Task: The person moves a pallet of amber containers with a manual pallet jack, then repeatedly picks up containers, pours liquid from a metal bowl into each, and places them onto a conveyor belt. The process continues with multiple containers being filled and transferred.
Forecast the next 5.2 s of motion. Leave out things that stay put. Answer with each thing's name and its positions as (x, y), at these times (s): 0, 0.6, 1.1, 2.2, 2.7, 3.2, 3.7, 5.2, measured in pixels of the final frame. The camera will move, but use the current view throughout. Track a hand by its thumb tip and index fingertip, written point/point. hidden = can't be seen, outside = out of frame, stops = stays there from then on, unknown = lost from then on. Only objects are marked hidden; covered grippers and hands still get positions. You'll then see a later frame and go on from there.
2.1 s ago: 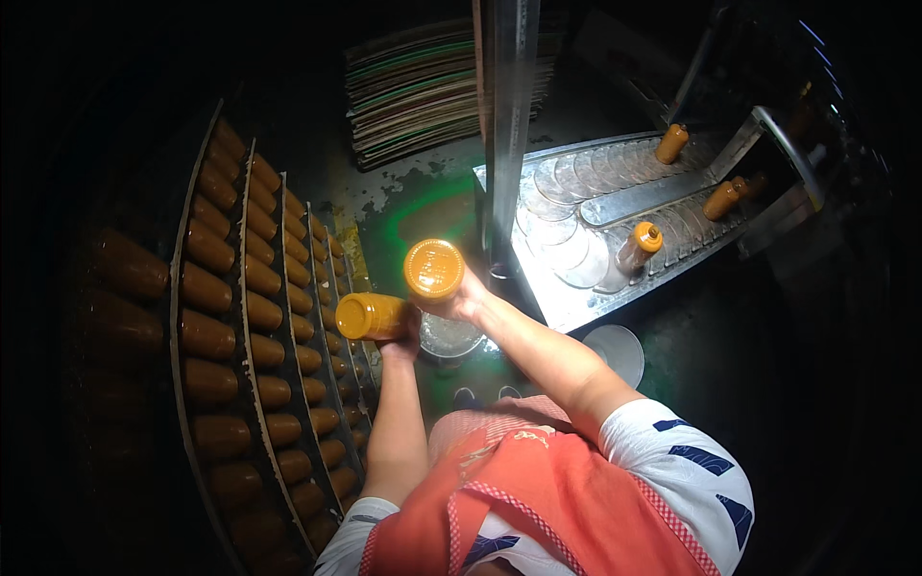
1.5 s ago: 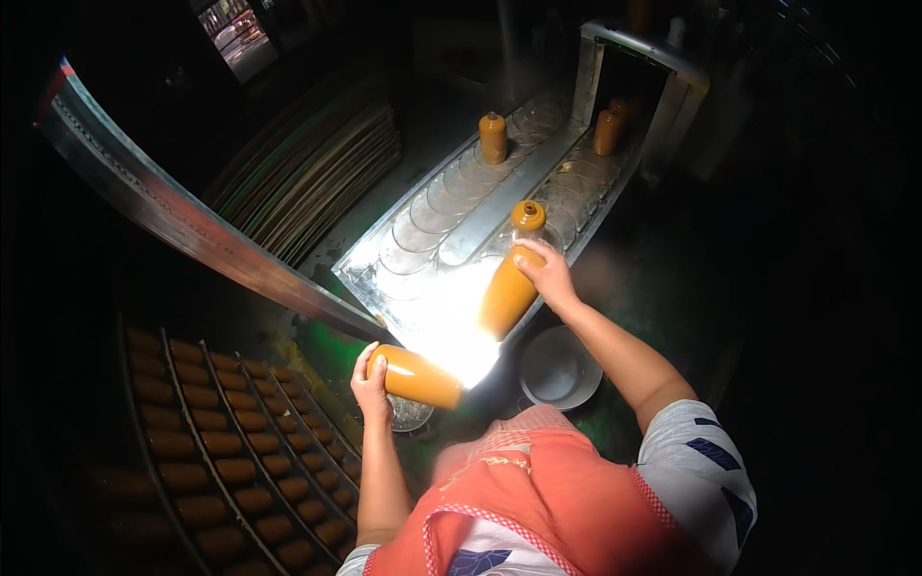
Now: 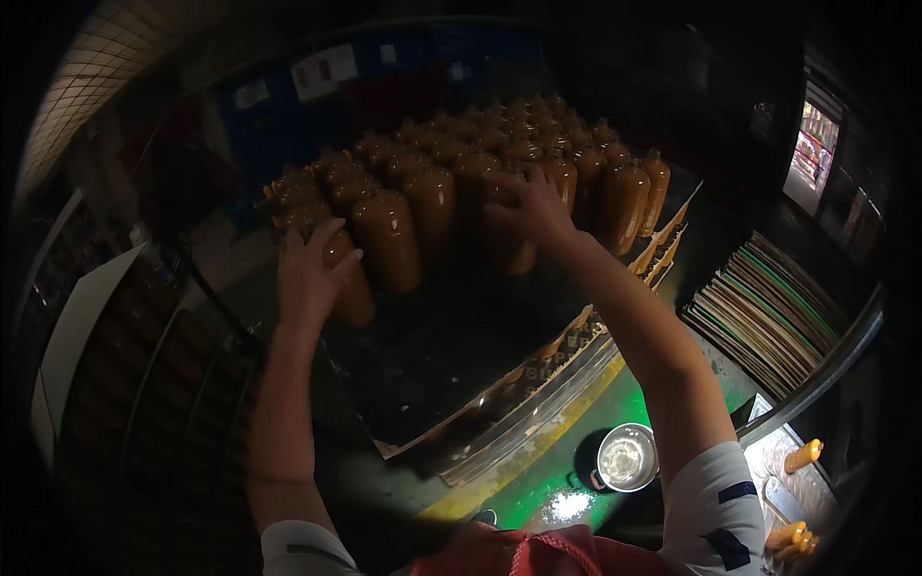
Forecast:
amber bottle: (344, 278) (606, 451) (646, 415) (788, 526) (799, 537) (799, 537) (799, 537) hidden
amber bottle: (509, 225) (691, 396) (715, 423) (800, 532) hidden hidden hidden hidden
amber bottle: hidden hidden hidden hidden hidden (630, 214) (630, 216) (698, 438)
amber bottle: hidden hidden hidden hidden hidden (663, 202) (656, 201) (802, 480)
left hand: (352, 252)/(336, 223) (558, 402)/(565, 383) (660, 430)/(659, 421) (774, 536)/(785, 527) (774, 535)/(782, 528) (636, 198)/(628, 166) (643, 213)/(643, 178) (670, 423)/(683, 433)
right hand: (497, 212)/(493, 176) (717, 376)/(700, 367) (712, 423)/(696, 416) (784, 526)/(796, 520) (787, 543)/(795, 535) (715, 300)/(720, 267) (640, 189)/(638, 164) (757, 485)/(750, 476)

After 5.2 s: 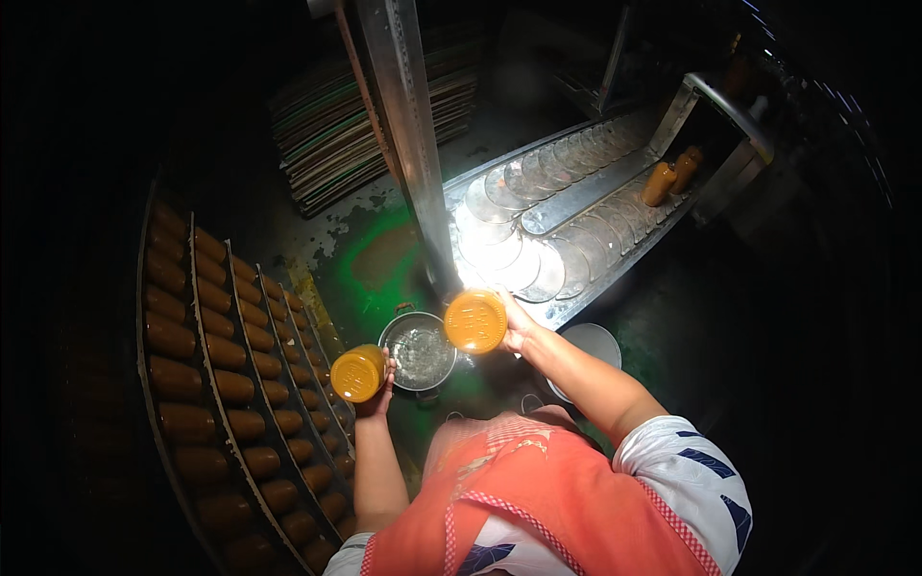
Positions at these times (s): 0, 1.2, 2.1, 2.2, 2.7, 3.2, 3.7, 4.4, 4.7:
amber bottle: (360, 373) (687, 264) (687, 264) (687, 264) (687, 264) (687, 264) (687, 264) (687, 264) hidden
amber bottle: (477, 321) (782, 289) (782, 289) (782, 289) (782, 289) (782, 289) (782, 289) hidden hidden
amber bottle: hidden hidden hidden hidden (304, 491) (343, 368) (446, 365) (676, 204) (718, 223)
amber bottle: hidden hidden (96, 428) (105, 427) (339, 322) (407, 293) (619, 269) (666, 199) (683, 200)
left hand: (349, 363)/(369, 349) (260, 408)/(241, 387) (103, 475)/(78, 459) (110, 494)/(83, 477) (248, 461)/(251, 429) (352, 357)/(363, 341) (387, 349)/(412, 333) (651, 232)/(651, 213) (538, 334)/(533, 314)
right hand: (484, 283)/(462, 293) (521, 311)/(513, 307) (95, 434)/(71, 419) (103, 417)/(77, 398) (363, 279)/(348, 295) (418, 276)/(384, 294) (638, 245)/(625, 241) (657, 206)/(659, 187) (656, 266)/(651, 254)

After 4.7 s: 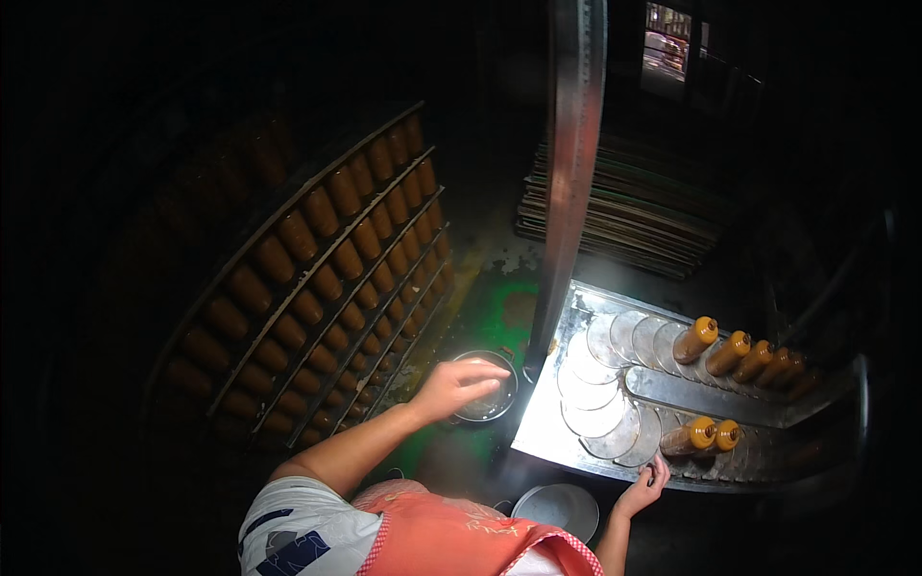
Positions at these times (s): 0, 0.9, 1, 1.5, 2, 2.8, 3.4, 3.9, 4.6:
amber bottle: hidden (139, 272) (134, 272) (215, 335) (401, 326) (460, 407) (698, 448) (722, 451) hidden
amber bottle: hidden (188, 221) (184, 223) (325, 266) (435, 298) (641, 466) (731, 458) (752, 459) hidden
left hand: (491, 386)/(502, 374) (141, 255)/(134, 241) (138, 262)/(129, 245) (176, 316)/(191, 295) (426, 333)/(425, 318) (465, 353)/(483, 361) (704, 459)/(716, 446) (556, 493)/(562, 489) (203, 168)/(201, 150)
right hand: (648, 470)/(654, 457) (176, 219)/(168, 203) (177, 219)/(168, 202) (350, 240)/(367, 225) (464, 300)/(440, 300) (678, 475)/(685, 465) (717, 445)/(732, 435) (617, 499)/(620, 491) (254, 148)/(250, 120)

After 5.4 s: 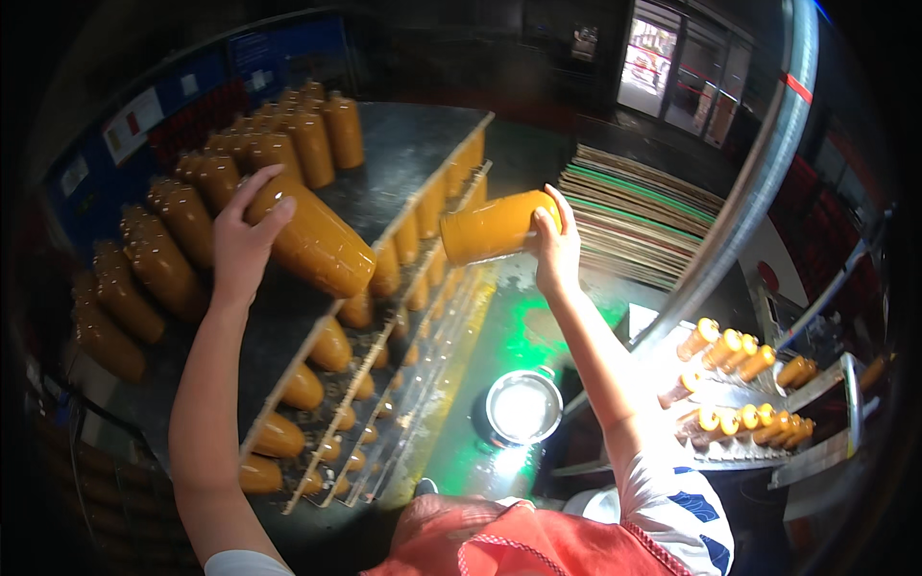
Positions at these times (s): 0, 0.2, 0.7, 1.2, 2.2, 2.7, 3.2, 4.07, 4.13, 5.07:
amber bottle: (311, 236) (464, 317) (508, 345) (518, 354) (764, 385) (731, 355) (769, 373) hidden hidden hidden
amber bottle: (500, 228) (559, 290) (564, 340) (599, 413) (724, 438) (754, 439) (754, 439) hidden hidden hidden
amber bottle: hidden hidden hidden hidden hidden hidden hidden (188, 433) (183, 438) (624, 449)
amber bottle: hidden hidden hidden hidden hidden hidden hidden (375, 185) (365, 185) (669, 365)
left hand: (288, 202)/(279, 173) (386, 259)/(384, 239) (500, 346)/(519, 347) (508, 347)/(529, 353) (742, 343)/(737, 334) (726, 357)/(728, 346) (735, 428)/(734, 423) (189, 403)/(139, 331) (195, 402)/(143, 332) (602, 441)/(600, 416)
right hand: (535, 212)/(543, 191) (609, 275)/(592, 266) (591, 340)/(565, 336) (640, 393)/(621, 380) (726, 439)/(736, 424) (730, 520)/(738, 511) (721, 482)/(724, 474) (346, 176)/(331, 116) (332, 169)/(322, 119) (696, 353)/(671, 357)

